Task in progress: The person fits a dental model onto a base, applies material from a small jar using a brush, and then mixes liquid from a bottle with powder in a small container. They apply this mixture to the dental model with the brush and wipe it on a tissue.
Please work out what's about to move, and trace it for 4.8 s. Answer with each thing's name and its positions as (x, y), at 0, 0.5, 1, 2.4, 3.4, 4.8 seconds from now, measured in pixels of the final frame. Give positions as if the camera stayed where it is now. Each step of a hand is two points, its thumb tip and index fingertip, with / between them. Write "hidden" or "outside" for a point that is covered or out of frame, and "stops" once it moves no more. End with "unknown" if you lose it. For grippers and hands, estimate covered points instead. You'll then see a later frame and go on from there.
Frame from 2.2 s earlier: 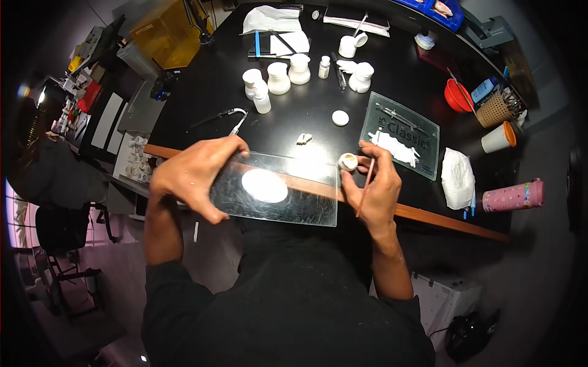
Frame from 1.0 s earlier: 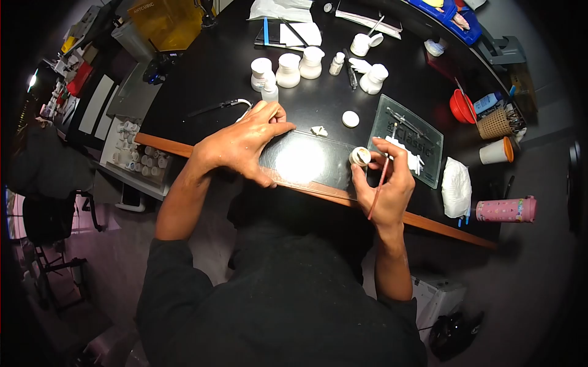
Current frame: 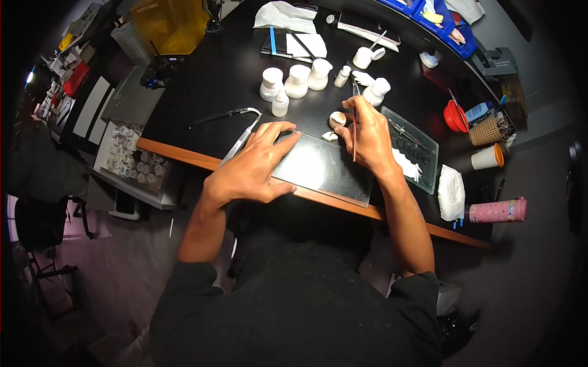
clear glass mixing slab: (322, 169) (343, 174) stops
thin red-handled brush: (355, 127) (417, 151) hidden hidden hidden hidden
yellow and white carton: hidden hidden hidden (502, 118) (510, 117) (514, 98)
left hand: (288, 189)/(298, 135) (295, 181)/(302, 164) (294, 159)/(295, 158) (297, 155)/(299, 157) (290, 151)/(285, 161) (505, 133)/(502, 76)
right hand: (340, 127)/(349, 107) (410, 127)/(403, 123) (535, 121)/(530, 121) (501, 122)/(508, 124) (516, 112)/(523, 116) (529, 90)/(534, 92)

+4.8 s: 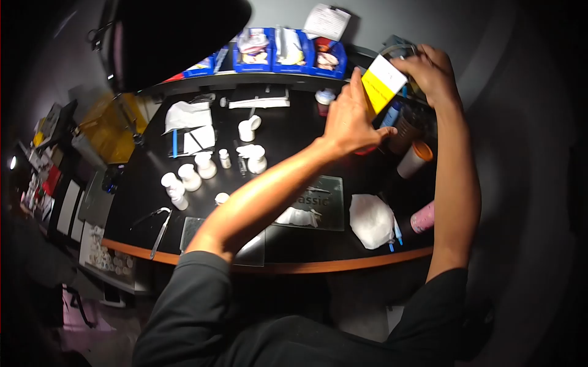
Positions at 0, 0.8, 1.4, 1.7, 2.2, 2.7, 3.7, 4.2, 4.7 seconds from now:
thin red-handled brush: hidden hidden (415, 160) (404, 172) (398, 176) (401, 178) (400, 177) (398, 179) (393, 177)
yellow and white carton: (382, 84) (346, 101) (363, 74) (388, 51) (453, 85) (450, 102) (439, 106) (427, 114) (440, 118)
translucent squeeze bottle: (401, 57) (428, 95) (378, 163) (375, 166) (382, 167) (394, 170) (391, 168) (386, 167) (373, 171)
small white bottle cap: hidden (452, 67) (397, 143) (391, 153) (391, 165) (398, 165) (396, 166) (394, 166) (384, 150)
left hand: (389, 129)/(356, 73) (345, 132)/(326, 99) (368, 93)/(339, 62) (396, 70)/(371, 43) (443, 95)/(442, 69) (440, 111)/(439, 88) (432, 114)/(427, 88) (430, 104)/(425, 98) (416, 108)/(415, 102)
right hand: (394, 62)/(404, 58) (444, 64)/(467, 78) (392, 143)/(412, 151) (384, 151)/(394, 153) (382, 156)/(389, 153) (391, 157)/(399, 151) (388, 155)/(395, 152) (385, 157)/(391, 156) (379, 154)/(387, 157)

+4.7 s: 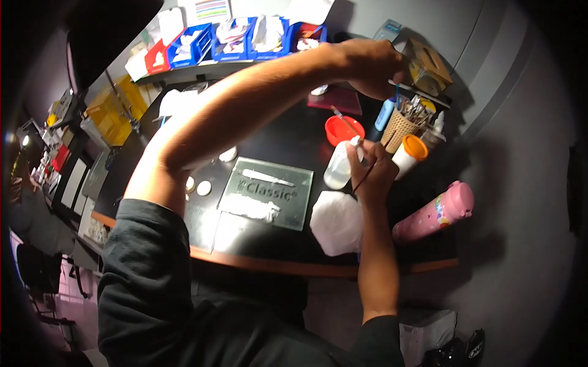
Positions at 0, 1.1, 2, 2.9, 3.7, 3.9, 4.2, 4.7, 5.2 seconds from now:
thin red-handled brush: (366, 174) hidden (242, 240) (216, 243) (206, 241) (202, 242) (199, 241) (207, 244) (211, 236)
translucent squeeze bottle: (341, 165) (329, 194) (218, 231) (195, 243) (190, 238) (186, 239) (183, 234) (189, 236) (194, 229)
small white bottle cap: (356, 142) (369, 164) (237, 211) (185, 227) (179, 219) (176, 222) (171, 220) (163, 215) (136, 197)
left hand: (393, 90)/(394, 83) (178, 252)/(175, 231) (178, 242)/(177, 220) (168, 237)/(172, 219) (160, 232)/(166, 207) (166, 231)/(167, 207) (158, 237)/(166, 207) (165, 228)/(168, 208) (140, 204)/(135, 193)
right hand: (349, 146)/(360, 150) (335, 192)/(354, 178) (211, 242)/(243, 224) (190, 257)/(211, 241) (179, 248)/(202, 238) (175, 253)/(198, 240) (174, 248)/(190, 234) (176, 249)/(199, 238) (193, 247)/(197, 221)

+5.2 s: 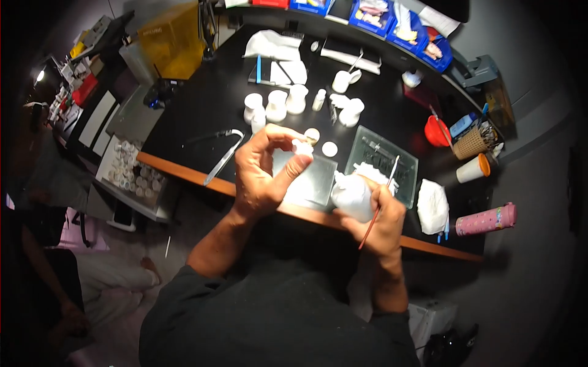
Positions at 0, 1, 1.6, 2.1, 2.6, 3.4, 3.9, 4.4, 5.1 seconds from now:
thin red-handled brush: (379, 207) (357, 194) (352, 198) (375, 192) (363, 203) (386, 216) (386, 215) (383, 219) (401, 203)
translucent squeeze bottle: (354, 196) (337, 191) (338, 193) (344, 188) (336, 196) (359, 211) (360, 212) (356, 213) (369, 195)
small white bottle cap: (302, 148) (269, 169) (274, 172) (270, 167) (315, 175) (360, 192) (357, 190) (350, 188) (368, 168)
left hand: (307, 159)/(301, 142) (283, 175)/(280, 166) (283, 176)/(281, 168) (282, 172)/(279, 164) (321, 185)/(319, 171) (355, 202)/(374, 178) (353, 196)/(374, 172) (355, 198)/(359, 172) (322, 204)/(328, 175)
right hand: (343, 216)/(364, 189) (356, 205)/(353, 186) (355, 204)/(350, 188) (345, 207)/(367, 190) (327, 212)/(355, 200) (345, 221)/(377, 213) (343, 220)/(373, 210) (339, 223)/(368, 211) (354, 209)/(388, 192)

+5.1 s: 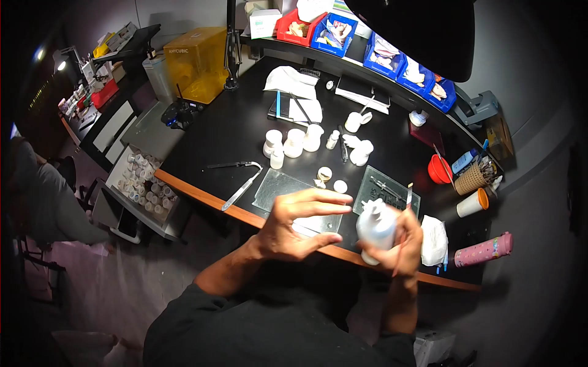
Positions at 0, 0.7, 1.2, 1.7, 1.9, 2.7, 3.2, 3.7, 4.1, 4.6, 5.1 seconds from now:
thin red-handled brush: (403, 237) (424, 164) (387, 214) (361, 244) (359, 244) (355, 247) stops
translucent squeeze bottle: (377, 229) (407, 158) stops
small white bottle cap: (378, 206) (424, 141) stops
left hand: (336, 236)/(343, 211) (259, 216)/(255, 215) (290, 212)/(287, 202) (289, 212)/(287, 204) (289, 212)/(287, 204) (289, 212)/(287, 204) (289, 212)/(287, 204) (300, 200)/(299, 185) (329, 186)/(328, 159) (324, 186)/(324, 156) (293, 209)/(294, 195)
right hand: (362, 241)/(393, 227) (401, 152)/(421, 161) (394, 212)/(384, 206) (357, 235)/(351, 235) (354, 236)/(349, 236) (350, 244)/(345, 241) (352, 238)/(347, 239) (351, 241)/(347, 240) (352, 242)/(348, 239) stops

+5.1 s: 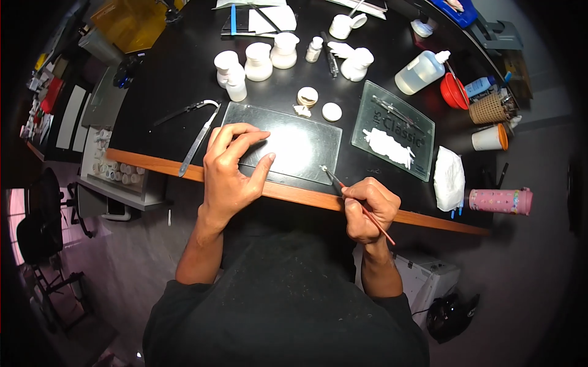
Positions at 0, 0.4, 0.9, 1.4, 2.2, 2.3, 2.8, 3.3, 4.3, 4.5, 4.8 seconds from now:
thin red-handled brush: (360, 206) (360, 204) (367, 208) (366, 206) (366, 198) (368, 197) (359, 110) (386, 173) (443, 248) (444, 249) (444, 229)
white tissue sheet: (251, 3) (251, 3) (251, 3) (251, 3) outside outside (48, 183) (194, 191) (353, 250) stops
left hand: (267, 156)/(265, 137) (270, 159)/(269, 142) (267, 159)/(266, 149) (202, 19)/(206, 7) outside outside (61, 57)/(66, 71) (109, 136)/(127, 131) (327, 249)/(326, 238) (329, 242)/(335, 233) (320, 248)/(325, 243)
right hand: (352, 198)/(348, 195) (354, 195)/(351, 194) (361, 195)/(356, 195) (364, 192)/(360, 187) (363, 187)/(352, 174) (365, 194)/(348, 176) (307, 107)/(336, 87) (315, 172)/(380, 143) (366, 249)/(439, 233) (367, 251)/(439, 232) (380, 231)/(435, 216)

